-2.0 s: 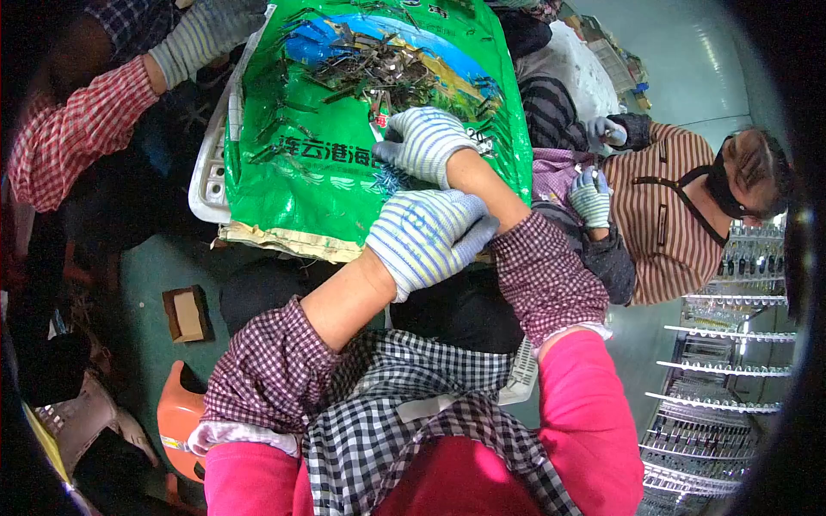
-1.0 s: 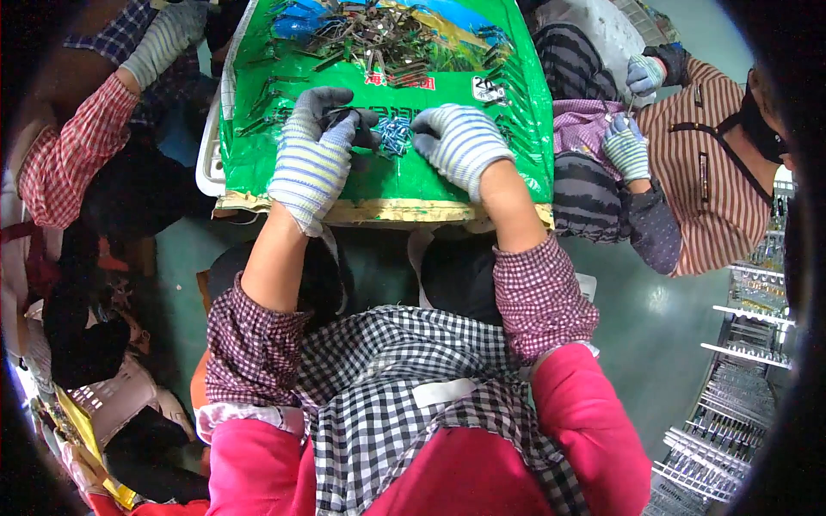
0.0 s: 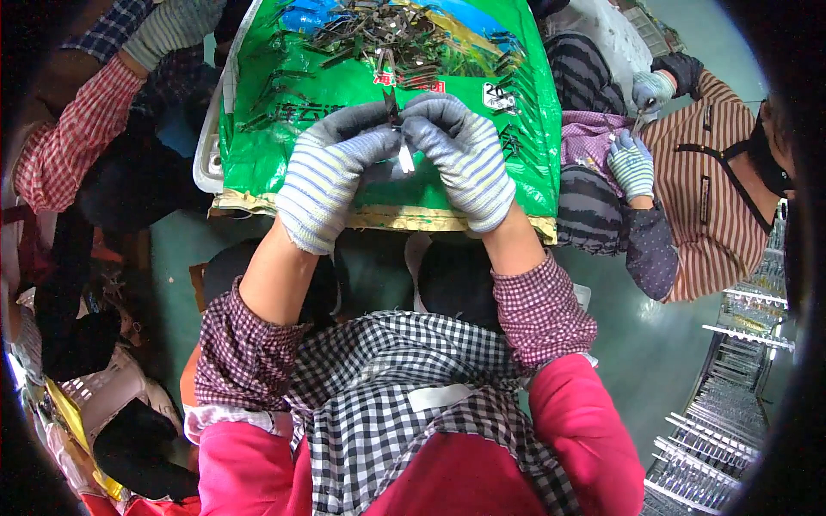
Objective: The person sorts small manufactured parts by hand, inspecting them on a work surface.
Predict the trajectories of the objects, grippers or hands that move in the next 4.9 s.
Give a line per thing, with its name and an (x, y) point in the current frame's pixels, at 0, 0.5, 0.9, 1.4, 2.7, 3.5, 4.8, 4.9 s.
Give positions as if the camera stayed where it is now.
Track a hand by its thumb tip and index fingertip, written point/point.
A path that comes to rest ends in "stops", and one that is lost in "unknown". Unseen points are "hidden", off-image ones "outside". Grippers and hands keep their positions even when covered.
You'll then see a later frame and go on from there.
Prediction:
bent metal strip: (400, 139) (402, 138) (406, 131) (420, 129) (448, 149) hidden hidden hidden
left hand: (393, 129)/(394, 111) (398, 131)/(393, 107) (402, 137)/(417, 119) (408, 134)/(411, 118) (418, 144)/(395, 94) (445, 167)/(435, 119) (462, 154)/(455, 110) (465, 151)/(457, 107)
right hand: (410, 126)/(404, 116) (405, 121)/(408, 116) (413, 131)/(419, 125) (412, 133)/(418, 113) (463, 132)/(461, 116) (520, 25)/(517, 20) outside outside

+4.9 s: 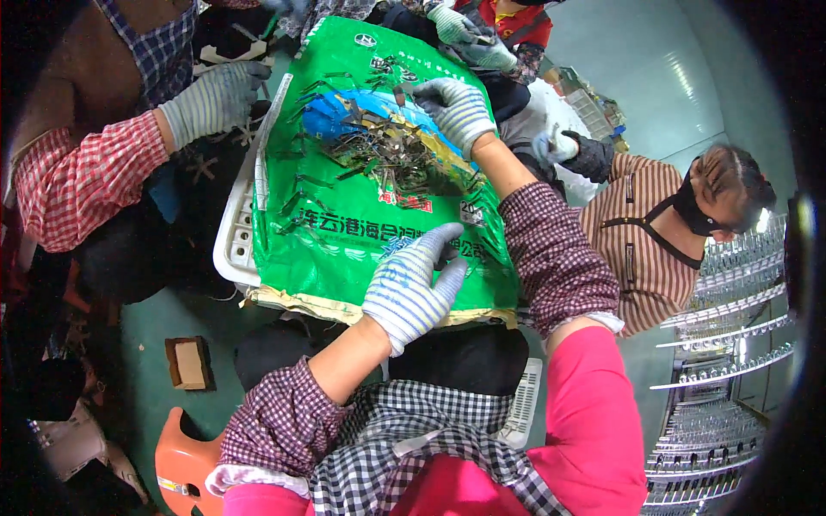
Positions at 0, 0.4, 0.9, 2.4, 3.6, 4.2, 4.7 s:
bent metal strip: (400, 95) (408, 123) (433, 225) (465, 98) (462, 127) (426, 242) (425, 252)
left hand: (460, 266)/(452, 232) (426, 221)/(412, 194) (429, 230)/(435, 219) (389, 204)/(397, 201) (430, 223)/(432, 219) (415, 233)/(435, 235) (414, 250)/(423, 258)
right hand: (423, 103)/(419, 93) (438, 115)/(437, 109) (446, 195)/(442, 186) (453, 96)/(454, 95) (466, 106)/(459, 97) (434, 223)/(429, 213) (419, 235)/(419, 231)

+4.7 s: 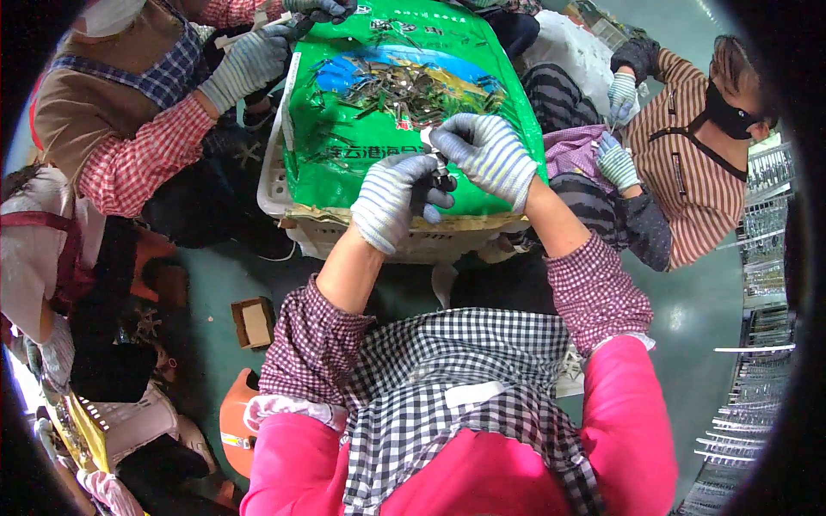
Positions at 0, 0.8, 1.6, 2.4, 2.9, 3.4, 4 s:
bent metal strip: (432, 146) (258, 318) hidden (257, 319) stops
bent metal strip: hidden hidden hidden hidden (424, 81) (447, 80) (420, 126)
left hand: (429, 154)/(443, 165) (270, 319)/(269, 314) (244, 294)/(246, 286) (494, 146)/(484, 150) (482, 142)/(476, 136) (431, 98)/(445, 112) (404, 103)/(407, 96)
right hand: (433, 141)/(436, 143) (518, 231)/(513, 214) (479, 259)/(476, 249) (434, 118)/(429, 106) (417, 71)/(424, 73) (464, 66)/(459, 69) (432, 134)/(426, 143)

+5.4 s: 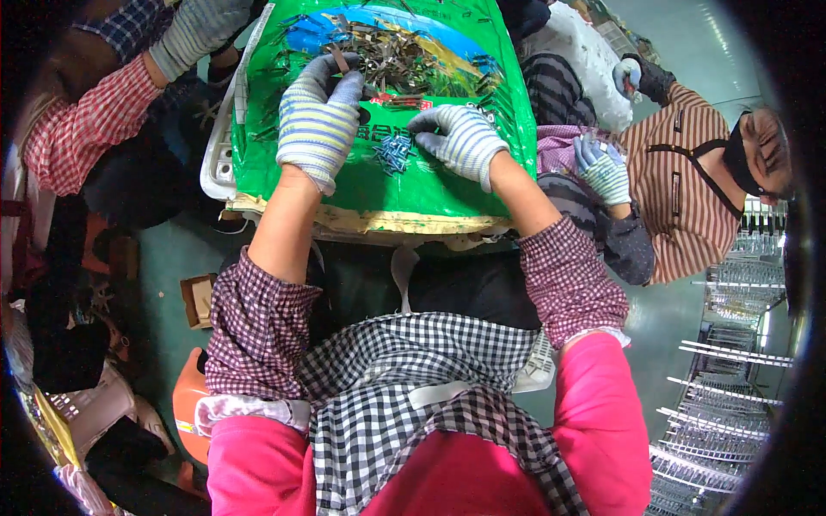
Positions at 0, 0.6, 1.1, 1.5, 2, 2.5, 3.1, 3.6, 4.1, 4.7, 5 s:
bent metal strip: (341, 61) (342, 60) (376, 98) (394, 118) (415, 98) (431, 127) hidden hidden hidden hidden (426, 185)
left hand: (360, 70)/(361, 64) (355, 65)/(367, 63) (361, 73)/(374, 66) (386, 87)/(396, 73) (408, 98)/(415, 78) (428, 141)/(438, 121) (445, 153)/(441, 130) (459, 153)/(451, 135) (432, 161)/(430, 144) (441, 178)/(427, 152) (428, 146)/(425, 135)
right hand: (421, 139)/(417, 127) (413, 131)/(413, 125) (417, 119)/(416, 114) (410, 105)/(406, 96) (419, 99)/(422, 91) (437, 145)/(440, 128) (452, 156)/(457, 144) (464, 159)/(470, 153) (438, 171)/(451, 161) (456, 169)/(464, 159) (493, 140)/(532, 96)

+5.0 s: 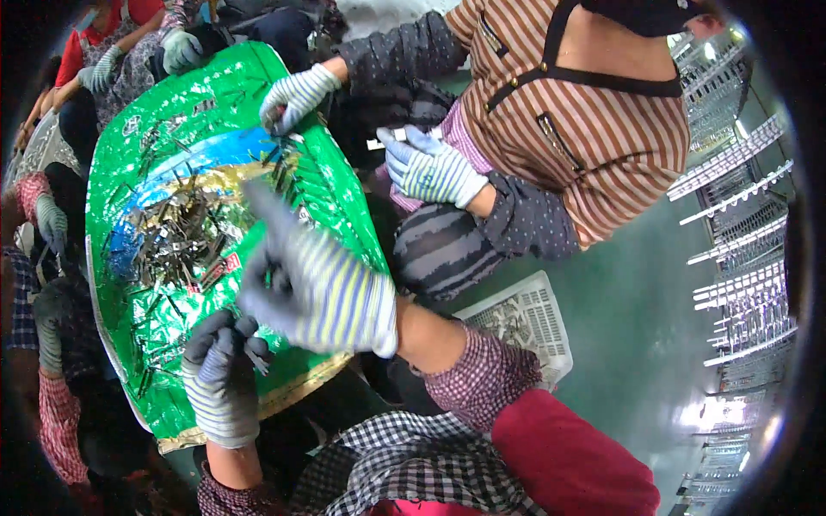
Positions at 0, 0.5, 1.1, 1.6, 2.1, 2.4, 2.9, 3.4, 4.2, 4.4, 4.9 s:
bent metal strip: (257, 360) hidden hidden hidden hidden hidden (243, 261) (265, 132) hidden hidden hidden
left hand: (221, 336)/(225, 311) (213, 340)/(214, 321) (230, 356)/(234, 327) (234, 366)/(209, 316) (222, 364)/(201, 325) (215, 368)/(200, 331) (220, 373)/(198, 335) (225, 386)/(220, 362) (236, 396)/(225, 371) (192, 397)/(180, 369) (187, 350)/(183, 329)
right hand: (252, 283)/(249, 192) (222, 362)/(212, 327) (248, 346)/(237, 325) (231, 343)/(229, 321) (226, 344)/(222, 324) (227, 352)/(222, 333) (254, 246)/(251, 231) (264, 128)/(275, 114) (169, 316)/(176, 294) (161, 324)/(177, 297) (157, 285)/(186, 265)

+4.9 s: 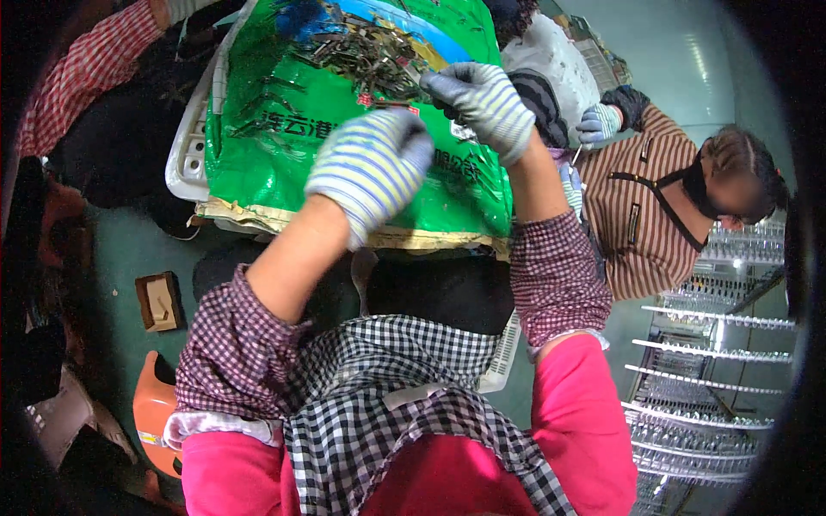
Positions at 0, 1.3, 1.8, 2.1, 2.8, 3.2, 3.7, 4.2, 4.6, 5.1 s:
bent metal strip: (427, 88) (388, 95) (401, 120) (414, 147) (419, 155) (433, 132) (447, 132) hidden hidden hidden
small blue screw: hidden hidden (405, 159) (422, 137) (421, 133) (420, 132) (430, 136) hidden hidden hidden
left hand: (427, 143)/(413, 127) (381, 78)/(382, 64) (393, 92)/(399, 83) (411, 120)/(417, 109) (415, 138)/(419, 122) (418, 138)/(418, 122) (426, 143)/(423, 127) (433, 145)/(427, 129) (399, 140)/(394, 116) (408, 137)/(407, 110)
right hand: (421, 80)/(431, 90) (386, 187)/(392, 172) (408, 161)/(413, 157) (429, 148)/(429, 144) (425, 148)/(431, 143) (424, 142)/(427, 141) (433, 145)/(433, 142) (448, 143)/(432, 130) (414, 150)/(422, 150) (420, 140)/(424, 123)

